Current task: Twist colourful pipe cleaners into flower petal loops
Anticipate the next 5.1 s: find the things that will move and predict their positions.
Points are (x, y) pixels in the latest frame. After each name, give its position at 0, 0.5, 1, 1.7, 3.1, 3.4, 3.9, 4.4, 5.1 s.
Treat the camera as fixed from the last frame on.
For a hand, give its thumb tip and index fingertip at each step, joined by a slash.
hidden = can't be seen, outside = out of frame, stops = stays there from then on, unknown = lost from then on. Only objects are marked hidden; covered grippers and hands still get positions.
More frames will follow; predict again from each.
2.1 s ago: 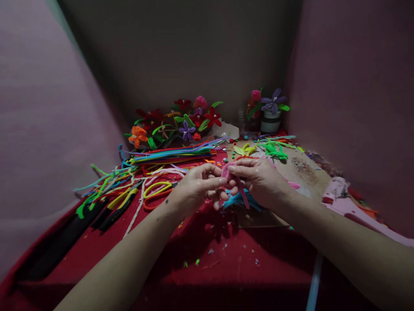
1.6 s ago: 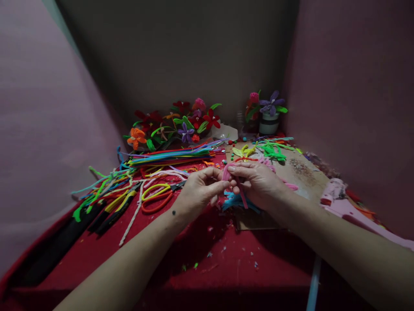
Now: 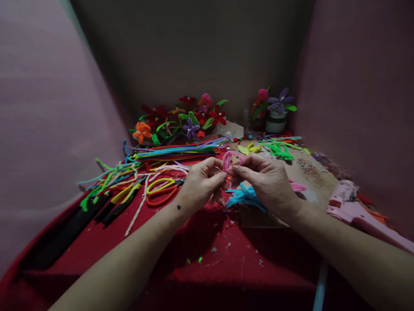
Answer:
pink pipe cleaner petal loop: (227, 163) (230, 162) (236, 174) (237, 171) (225, 178) (228, 179) (235, 169) (238, 161) (235, 164)
left hand: (233, 174)/(228, 172) (232, 173)/(229, 171) (235, 179)/(232, 180) (238, 184)/(233, 182) (226, 170)/(224, 176) (228, 174)/(223, 182) (230, 178)/(223, 185) (237, 173)/(235, 178) (230, 173)/(229, 177)
right hand: (233, 168)/(235, 171) (233, 167)/(236, 183) (236, 161)/(237, 176) (240, 157)/(240, 173) (224, 187)/(231, 195) (225, 187)/(234, 195) (229, 172)/(239, 182) (236, 167)/(238, 173) (232, 172)/(232, 175)

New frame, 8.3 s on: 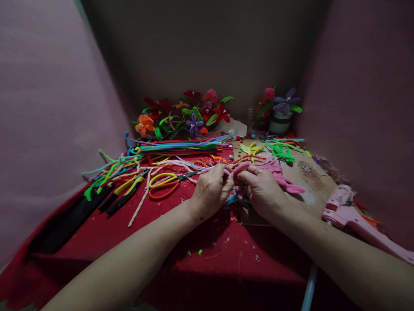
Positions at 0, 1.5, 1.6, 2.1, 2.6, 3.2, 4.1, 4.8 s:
left hand: (231, 176)/(232, 175) (238, 174)/(234, 174) (238, 174)/(232, 174) (231, 171)/(234, 177) (232, 180)/(232, 187) (231, 182)/(231, 181) (231, 178)/(231, 184) (237, 176)/(233, 187)

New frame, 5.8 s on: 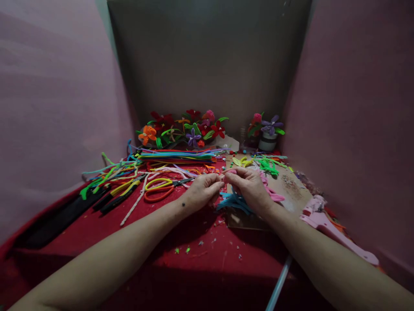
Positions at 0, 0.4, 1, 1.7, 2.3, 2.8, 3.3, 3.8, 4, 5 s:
pink pipe cleaner petal loop: (229, 173) (229, 175) (230, 174) (255, 168) (260, 171) (250, 173) (250, 173) (250, 173) (250, 173) hidden
left hand: (227, 183)/(220, 191) (226, 180)/(225, 186) (223, 179)/(221, 187) (251, 167)/(246, 174) (253, 179)/(251, 183) (250, 171)/(253, 175) (216, 187)/(218, 191) (197, 187)/(196, 190) (195, 183)/(194, 187) (193, 177)/(197, 180)
right hand: (227, 175)/(226, 180) (234, 167)/(230, 176) (237, 161)/(233, 174) (289, 136)/(281, 143) (280, 140)/(271, 148) (274, 143)/(264, 151) (252, 153)/(247, 163) (190, 208)/(200, 216) (176, 232)/(189, 235) (214, 184)/(216, 193)

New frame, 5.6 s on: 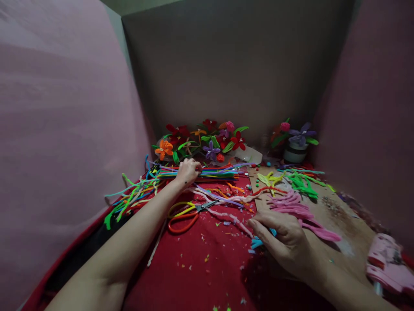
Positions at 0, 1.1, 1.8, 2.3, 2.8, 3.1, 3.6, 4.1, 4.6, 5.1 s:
green pipe cleaner: hidden hidden (197, 154) (203, 170) (211, 174) (218, 182) (215, 180) (214, 185) stops
green pipe cleaner: hidden hidden hidden hidden hidden hidden hidden hidden (149, 167) (26, 142)
left hand: (200, 171)/(202, 171) (195, 182)/(196, 183) (193, 167)/(192, 168) (190, 176)/(196, 175) (204, 179)/(207, 178) (206, 186)/(208, 176) unknown
right hand: (254, 223)/(254, 236) (220, 179)/(216, 181) (220, 184)/(215, 181) (219, 184)/(214, 177) (210, 175)/(207, 179) (223, 170)/(223, 172) (212, 165)/(211, 168) (210, 172)/(208, 177) stops

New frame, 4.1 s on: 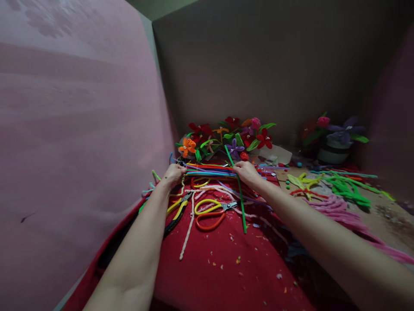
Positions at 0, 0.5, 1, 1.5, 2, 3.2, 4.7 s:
green pipe cleaner: (239, 183) (239, 184) (240, 183) (250, 180) (268, 186) (279, 197) (291, 208)
green pipe cleaner: hidden (176, 163) (92, 136) (228, 165) (273, 200) (294, 207) (300, 232)
right hand: (235, 170)/(232, 175) (235, 171)/(233, 175) (236, 170)/(235, 173) (255, 166)/(250, 166) (281, 173)/(278, 175) (284, 196)/(283, 197) (287, 228)/(283, 225)

